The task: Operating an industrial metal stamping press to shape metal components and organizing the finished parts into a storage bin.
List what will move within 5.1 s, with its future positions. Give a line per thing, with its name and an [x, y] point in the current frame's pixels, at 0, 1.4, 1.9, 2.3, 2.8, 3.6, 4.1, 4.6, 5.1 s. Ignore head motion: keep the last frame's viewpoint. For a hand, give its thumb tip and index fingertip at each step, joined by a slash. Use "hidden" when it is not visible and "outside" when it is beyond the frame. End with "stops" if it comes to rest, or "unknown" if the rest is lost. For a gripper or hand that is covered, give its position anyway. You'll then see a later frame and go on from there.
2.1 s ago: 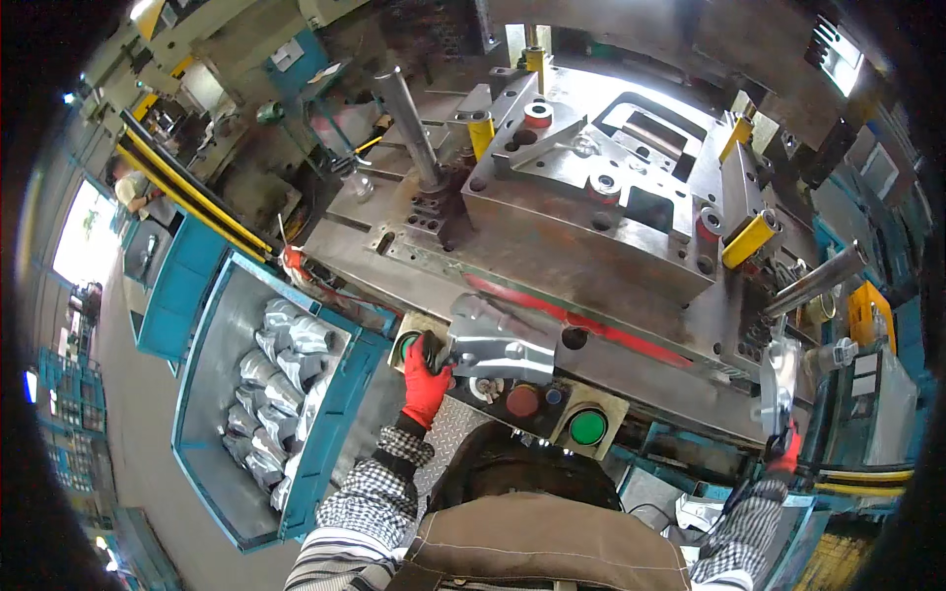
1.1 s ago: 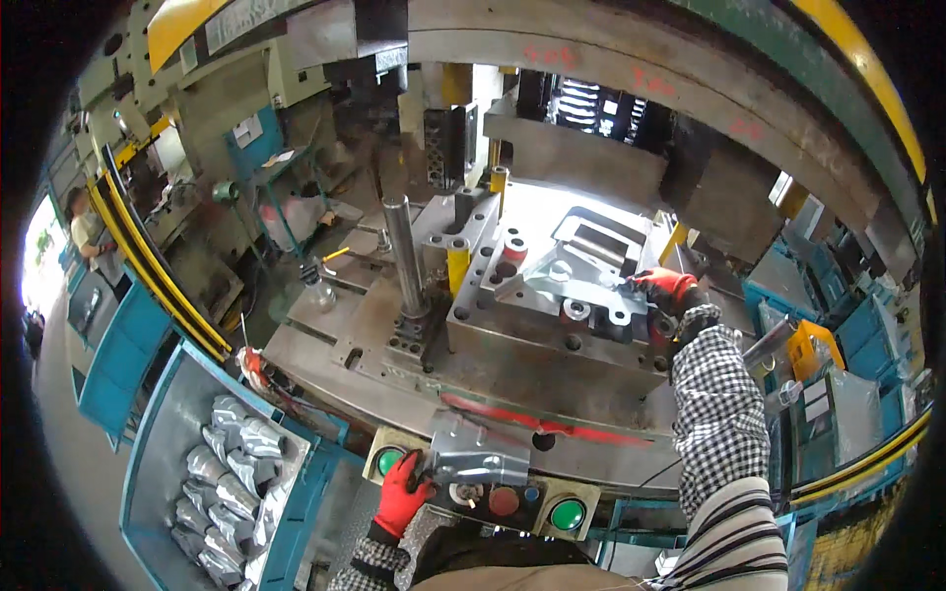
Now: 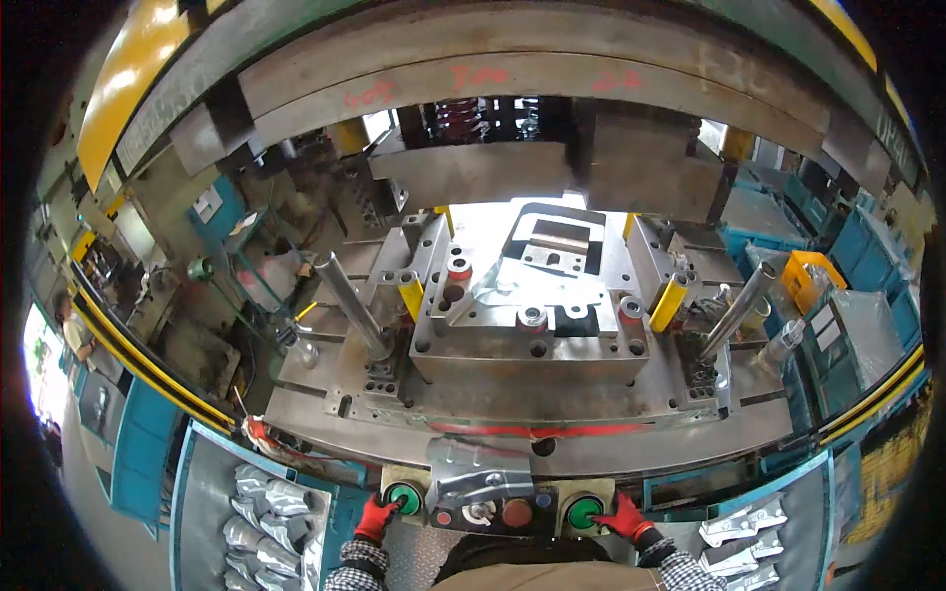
stamped metal bracket: [535, 288] [535, 288] [559, 290] [556, 267] [507, 487] [486, 473] stops
stamped metal bracket: hidden [723, 375] [723, 375] [725, 373] [727, 364] [756, 464] [569, 277] [562, 283] [549, 289]
left hand: [395, 502]/[389, 491] [378, 449]/[373, 440] [497, 269]/[484, 250] [464, 255]/[458, 231] [444, 497]/[438, 479] [438, 499]/[427, 474] [441, 500]/[426, 478] [452, 495]/[436, 471] [404, 497]/[373, 472]
right hand: [587, 519]/[612, 488] [585, 509]/[594, 483] [678, 490]/[680, 487] [732, 402]/[743, 402] [723, 383]/[735, 382] [780, 477]/[783, 456] [614, 275]/[606, 272] [588, 277]/[586, 270] [617, 518]/[621, 488]

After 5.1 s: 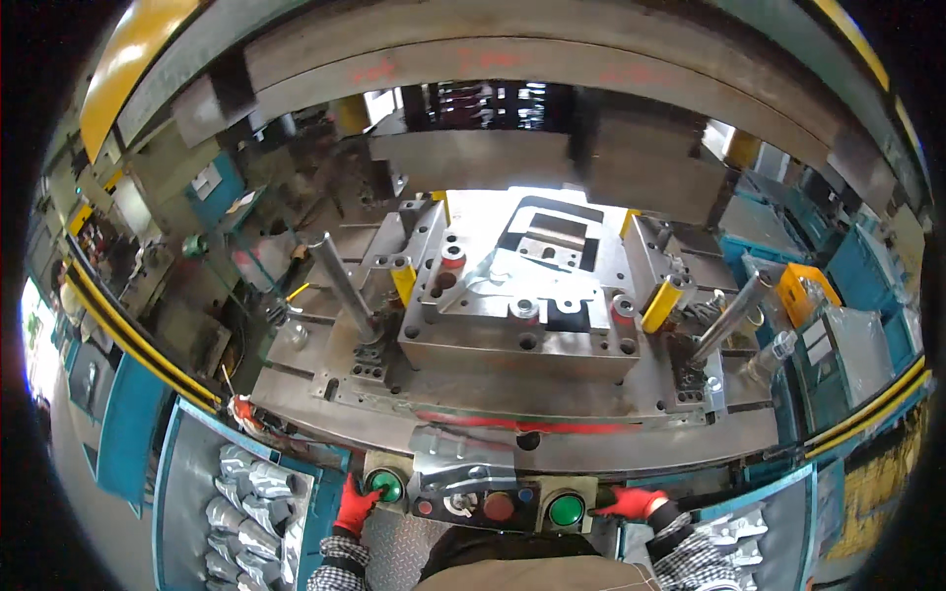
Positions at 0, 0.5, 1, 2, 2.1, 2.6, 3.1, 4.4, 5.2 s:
stamped metal bracket: [532, 281] [532, 281] [532, 281] [532, 281] [532, 281] [502, 285] [472, 464] [455, 468] [461, 477]
stamped metal bracket: [714, 387] [714, 387] [714, 387] [704, 380] [706, 376] [669, 354] [727, 389] [530, 278] [538, 278]
left hand: [380, 488]/[349, 461] [379, 490]/[361, 468] [378, 478]/[366, 462] [381, 351]/[373, 330] [431, 300]/[425, 276] [450, 262]/[441, 247] [405, 471]/[402, 449] [417, 507]/[400, 479] [380, 500]/[349, 473]
right hand: [593, 516]/[598, 486] [559, 510]/[581, 491] [550, 508]/[579, 490] [720, 416]/[715, 407] [715, 402]/[710, 394] [684, 362]/[676, 357] [723, 434]/[730, 423] [567, 286]/[586, 277] [598, 508]/[593, 483]

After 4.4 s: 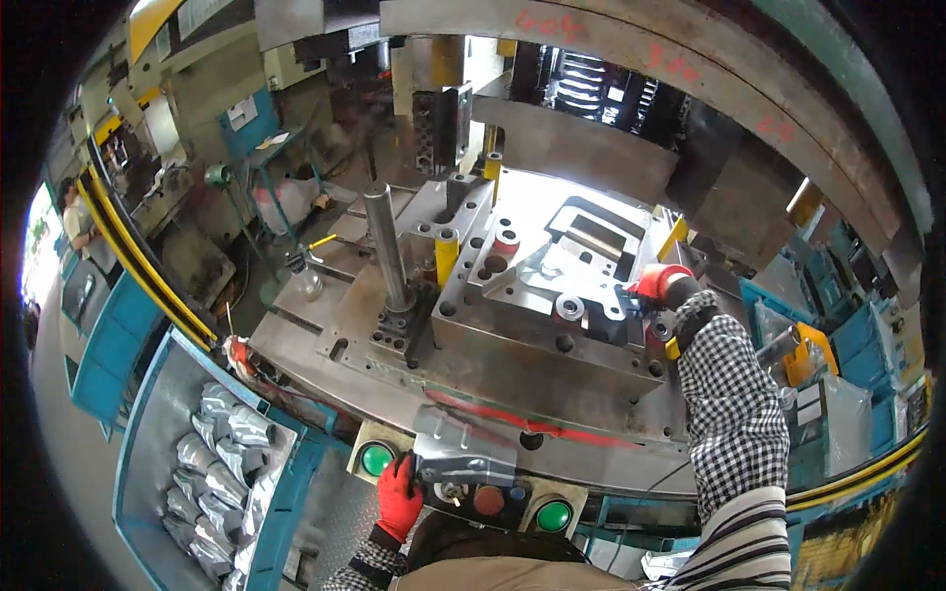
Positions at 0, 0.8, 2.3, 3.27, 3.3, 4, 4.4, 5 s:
stamped metal bracket: [582, 281] [591, 284] hidden [582, 248] [558, 250] [463, 453] hidden hidden
left hand: [416, 485]/[405, 454] [377, 470]/[351, 436] [373, 461]/[365, 454] [552, 229]/[543, 213] [542, 235]/[533, 217] [424, 470]/[402, 442] [427, 470]/[423, 426] [422, 491]/[410, 446]
right hand: [620, 299]/[637, 294] [593, 523]/[592, 497] [551, 522]/[565, 498] [631, 533]/[621, 524] [629, 531]/[620, 521] [504, 480]/[522, 447] [492, 476]/[503, 438] [533, 484]/[541, 466]

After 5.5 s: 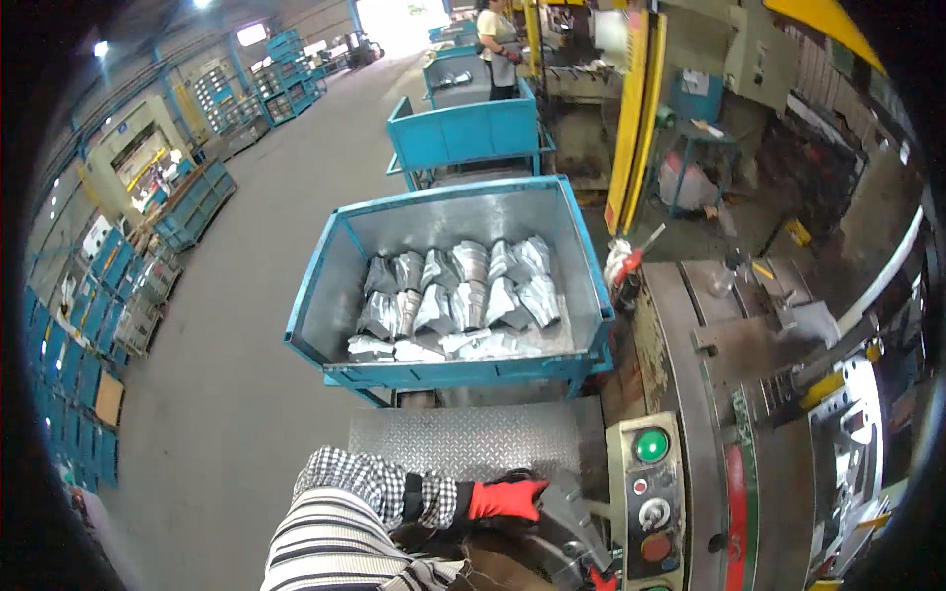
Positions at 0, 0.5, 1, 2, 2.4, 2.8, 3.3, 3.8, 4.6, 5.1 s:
stack of stamped metal brackets: [569, 529] [488, 399] [484, 326] [537, 343] [542, 342] [542, 340] [535, 343] [535, 343] hidden hidden
left hand: [532, 517]/[553, 489] [456, 392]/[469, 375] [459, 322]/[462, 317] [537, 324]/[531, 323] [542, 329]/[534, 330] [546, 319]/[537, 317] [464, 329]/[460, 328] [439, 361]/[436, 360] [474, 520]/[475, 518] [489, 582]/[491, 576]
right hand: [601, 551]/[602, 541] [520, 432]/[517, 423] [521, 319]/[510, 326] [575, 346]/[581, 356] [551, 340]/[568, 337] [562, 337]/[571, 338] [549, 376]/[555, 385] [500, 516]/[502, 515] [311, 548]/[312, 547] [345, 584]/[348, 579]

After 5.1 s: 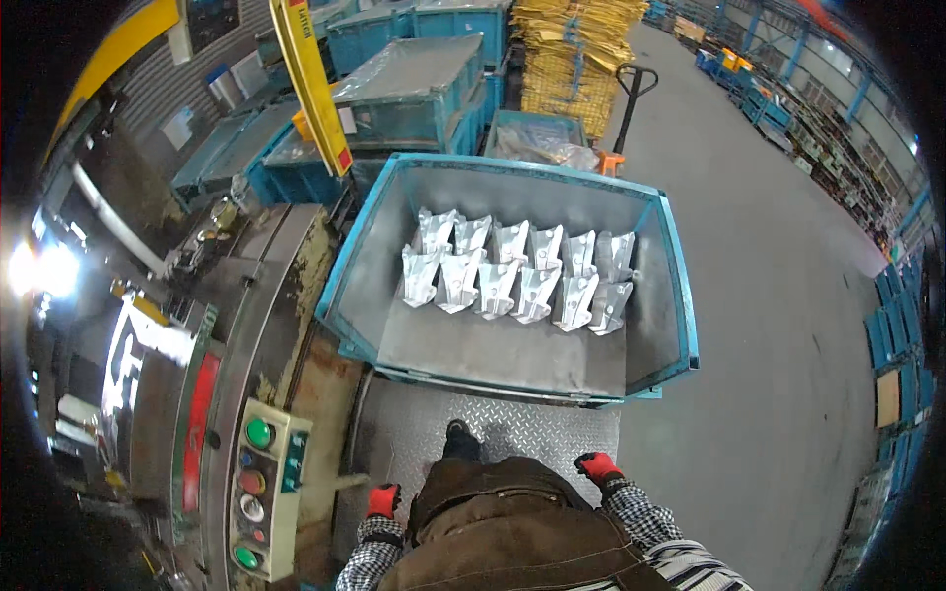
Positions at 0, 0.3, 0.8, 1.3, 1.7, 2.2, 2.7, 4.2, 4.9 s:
stack of unfinished metal brackets: [420, 276] [420, 276] [420, 276] [420, 276] [420, 276] [419, 279] [420, 281] [413, 285] [407, 319]
left hand: [398, 483]/[399, 485] [368, 412]/[368, 415] [391, 383]/[388, 387] [411, 273]/[398, 251] [414, 248]/[411, 244] [409, 258]/[409, 253] [410, 259]/[408, 255] [405, 286]/[393, 283] [406, 325]/[395, 321]
right hand: [572, 462]/[571, 465] [548, 427]/[547, 430] [551, 415]/[547, 417] [514, 362]/[511, 362] [505, 403]/[506, 405] [486, 364]/[487, 365] [429, 294]/[435, 285] [413, 285]/[431, 278] [410, 310]/[427, 301]

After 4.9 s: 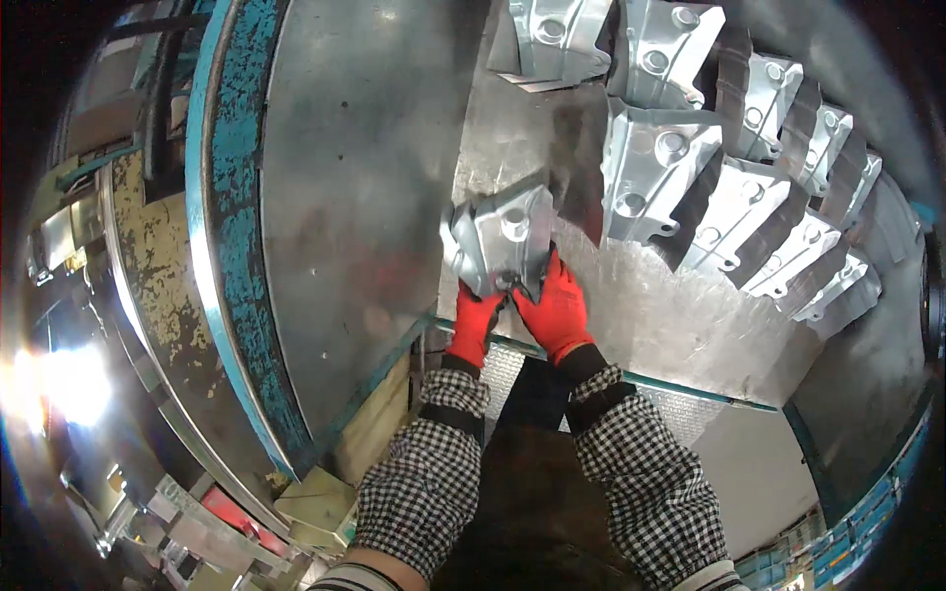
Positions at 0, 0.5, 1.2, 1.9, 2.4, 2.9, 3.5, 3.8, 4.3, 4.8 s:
stack of unfinished metal brackets: [503, 239] [592, 310] [681, 328] [642, 300] [629, 292] [617, 283] [587, 316] [566, 317] [559, 316] [548, 319]
left hand: [500, 289]/[475, 262] [590, 370]/[566, 340] [639, 375]/[625, 328] [653, 392]/[640, 338] [684, 340]/[649, 272] [693, 311]/[674, 271] [601, 314]/[618, 276] [565, 319]/[579, 272] [549, 302]/[556, 263] [529, 312]/[538, 271]
right hand: [509, 290]/[553, 246] [601, 364]/[634, 322] [673, 366]/[668, 352] [644, 338]/[661, 334] [623, 349]/[664, 335] [651, 366]/[635, 358] [604, 366]/[582, 346] [614, 354]/[589, 340] [611, 339]/[584, 331] [598, 340]/[572, 327]

